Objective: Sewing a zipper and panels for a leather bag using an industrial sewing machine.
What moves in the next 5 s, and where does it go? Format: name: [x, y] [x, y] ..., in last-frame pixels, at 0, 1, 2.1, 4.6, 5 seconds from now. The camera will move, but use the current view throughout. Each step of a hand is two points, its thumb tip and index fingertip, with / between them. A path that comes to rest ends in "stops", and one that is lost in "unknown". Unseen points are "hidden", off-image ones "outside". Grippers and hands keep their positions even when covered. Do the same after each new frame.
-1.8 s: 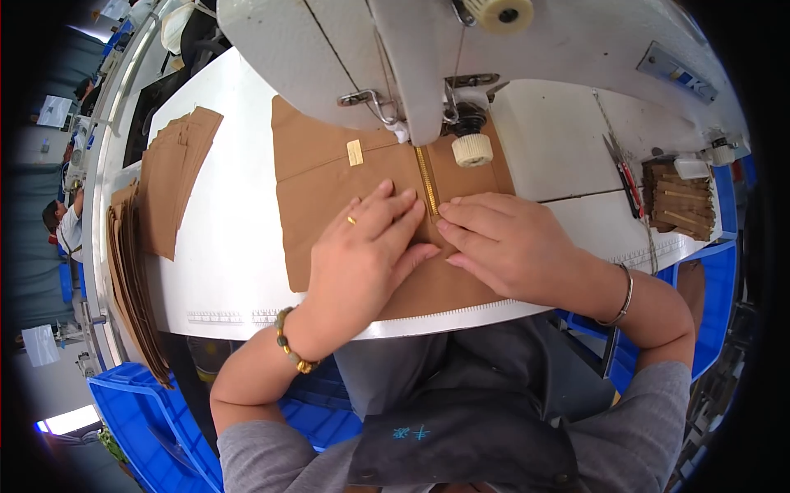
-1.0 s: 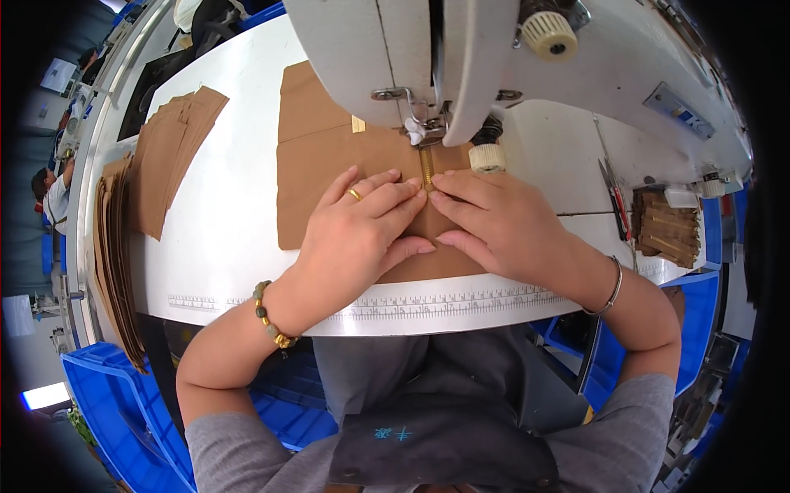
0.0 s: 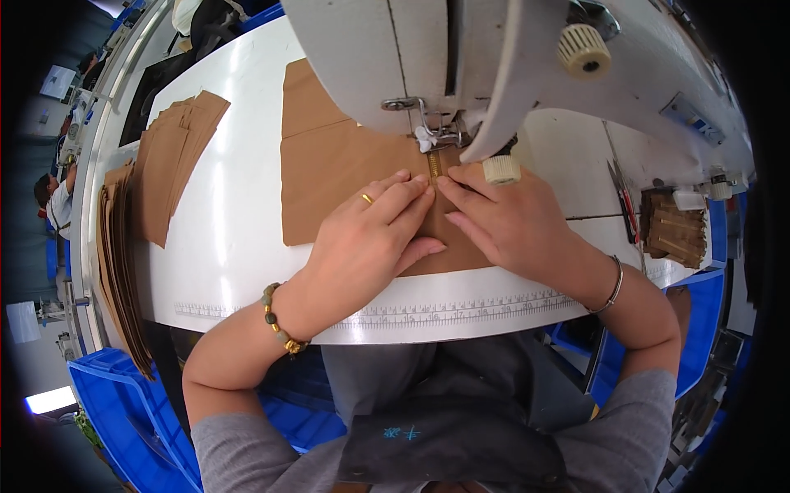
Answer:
brown leather panel with gold zipper: [395, 155] [383, 139] [378, 131] [516, 149] [544, 175]
left hand: [431, 247]/[428, 190] [428, 220]/[427, 166] [429, 207]/[429, 156] [450, 174]/[470, 140] [465, 217]/[498, 173]
right hand: [452, 220]/[453, 199] [454, 211]/[453, 175] [455, 201]/[454, 168] unknown

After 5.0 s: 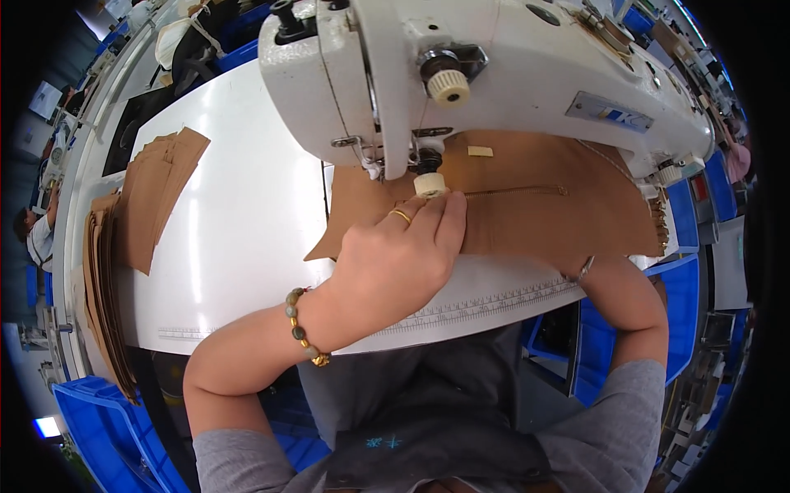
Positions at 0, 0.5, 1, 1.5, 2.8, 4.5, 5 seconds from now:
brown leather panel with gold zipper: [494, 191] [434, 181] [432, 177] [414, 178] [390, 189] [419, 178] [417, 176]
left hand: [422, 233]/[448, 192] [368, 237]/[381, 200] [368, 210]/[377, 201] [350, 271]/[349, 251] [309, 128]/[300, 101] [397, 226]/[393, 191] [401, 221]/[393, 189]
right hand: [469, 247]/[459, 228] [592, 218]/[601, 210] [426, 222]/[417, 192] [431, 225]/[412, 194] [411, 282]/[399, 201] unknown

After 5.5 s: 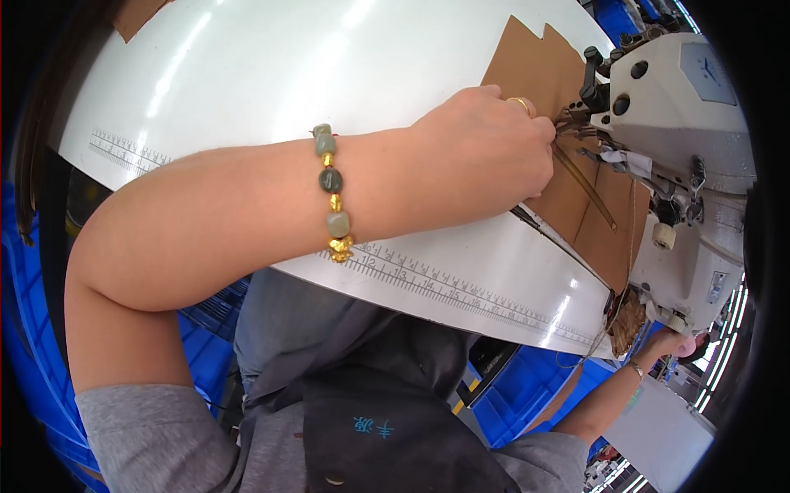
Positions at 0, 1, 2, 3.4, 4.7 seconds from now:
brown leather panel with gold zipper: [562, 154] [580, 183] [575, 180] [568, 185] [578, 179]
left hand: [515, 188]/[526, 152] [500, 178]/[525, 144] [496, 176]/[523, 142] [501, 172]/[515, 142] [503, 162]/[515, 131]
right hand: [688, 324]/[690, 313] [633, 308]/[647, 305] [617, 280]/[625, 263] [528, 186]/[536, 164] [532, 190]/[539, 170]

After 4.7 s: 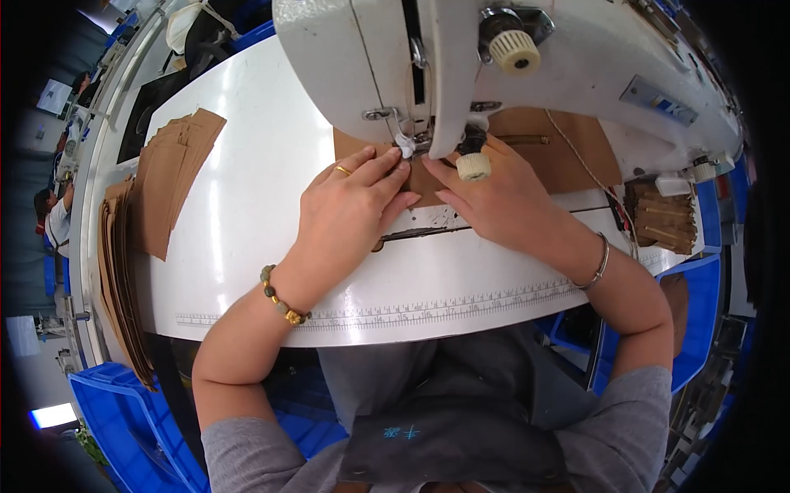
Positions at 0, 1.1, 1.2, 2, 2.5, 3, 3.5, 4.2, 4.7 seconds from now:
brown leather panel with gold zipper: [481, 150] [485, 233] [485, 233] [473, 247] [484, 235] [492, 229] stops
left hand: [409, 198]/[401, 169] [430, 324]/[439, 305] [429, 326]/[437, 307] [416, 336]/[423, 318] [418, 338]/[425, 323] [446, 347]/[458, 330] [439, 343]/[448, 322] [451, 335]/[452, 317] [441, 340]/[438, 327]
right hand: [452, 194]/[447, 175] [534, 378]/[508, 356] [532, 373]/[505, 349] [481, 373]/[457, 332] [567, 301]/[576, 241] [563, 304]/[572, 260] [623, 288]/[608, 265] [509, 285]/[507, 261] [543, 311]/[540, 291]

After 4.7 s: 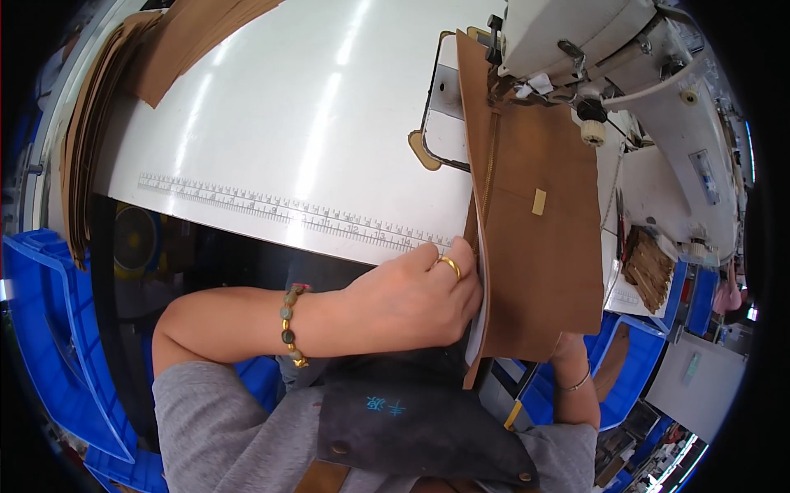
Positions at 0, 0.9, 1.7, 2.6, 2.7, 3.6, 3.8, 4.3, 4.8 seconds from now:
brown leather panel with gold zipper: [528, 207] [514, 213] [496, 206] stops
left hand: [446, 291]/[448, 277] [418, 296]/[444, 279] [381, 214]/[407, 187] [434, 252]/[462, 177] [431, 245]/[460, 177] [443, 223]/[474, 132] [448, 223]/[477, 131] [446, 215]/[475, 131] [450, 212]/[479, 126]
right hand: [535, 301]/[539, 281] [582, 214]/[587, 196] [439, 301]/[453, 252] [465, 234]/[483, 186] [470, 225]/[486, 189] [466, 216]/[488, 139] [468, 215]/[490, 139] [467, 217]/[488, 132] [469, 214]/[491, 131]

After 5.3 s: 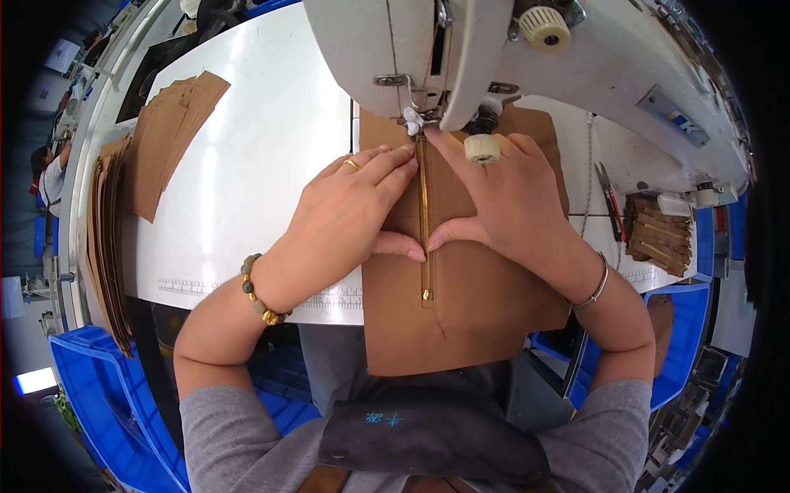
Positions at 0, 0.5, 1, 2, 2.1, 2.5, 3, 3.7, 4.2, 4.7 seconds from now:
brown leather panel with gold zipper: [462, 228] [462, 225] [462, 210] [462, 190] [463, 188] [459, 187] [457, 164] [457, 156] stops
left hand: [413, 251]/[413, 160] [410, 301]/[414, 220] [407, 276]/[416, 197] [403, 243]/[402, 187] [407, 247]/[408, 189] [410, 249]/[416, 188] [412, 206]/[410, 153] [413, 200]/[408, 158] [413, 198]/[409, 153] [412, 224]/[411, 164]
right hand: [437, 237]/[447, 157] [443, 312]/[440, 246] [440, 288]/[437, 221] [438, 252]/[440, 209] [440, 252]/[440, 209] [441, 247]/[437, 204] [437, 212]/[435, 169] [439, 208]/[438, 168] [442, 202]/[436, 156] [476, 166]/[456, 145]

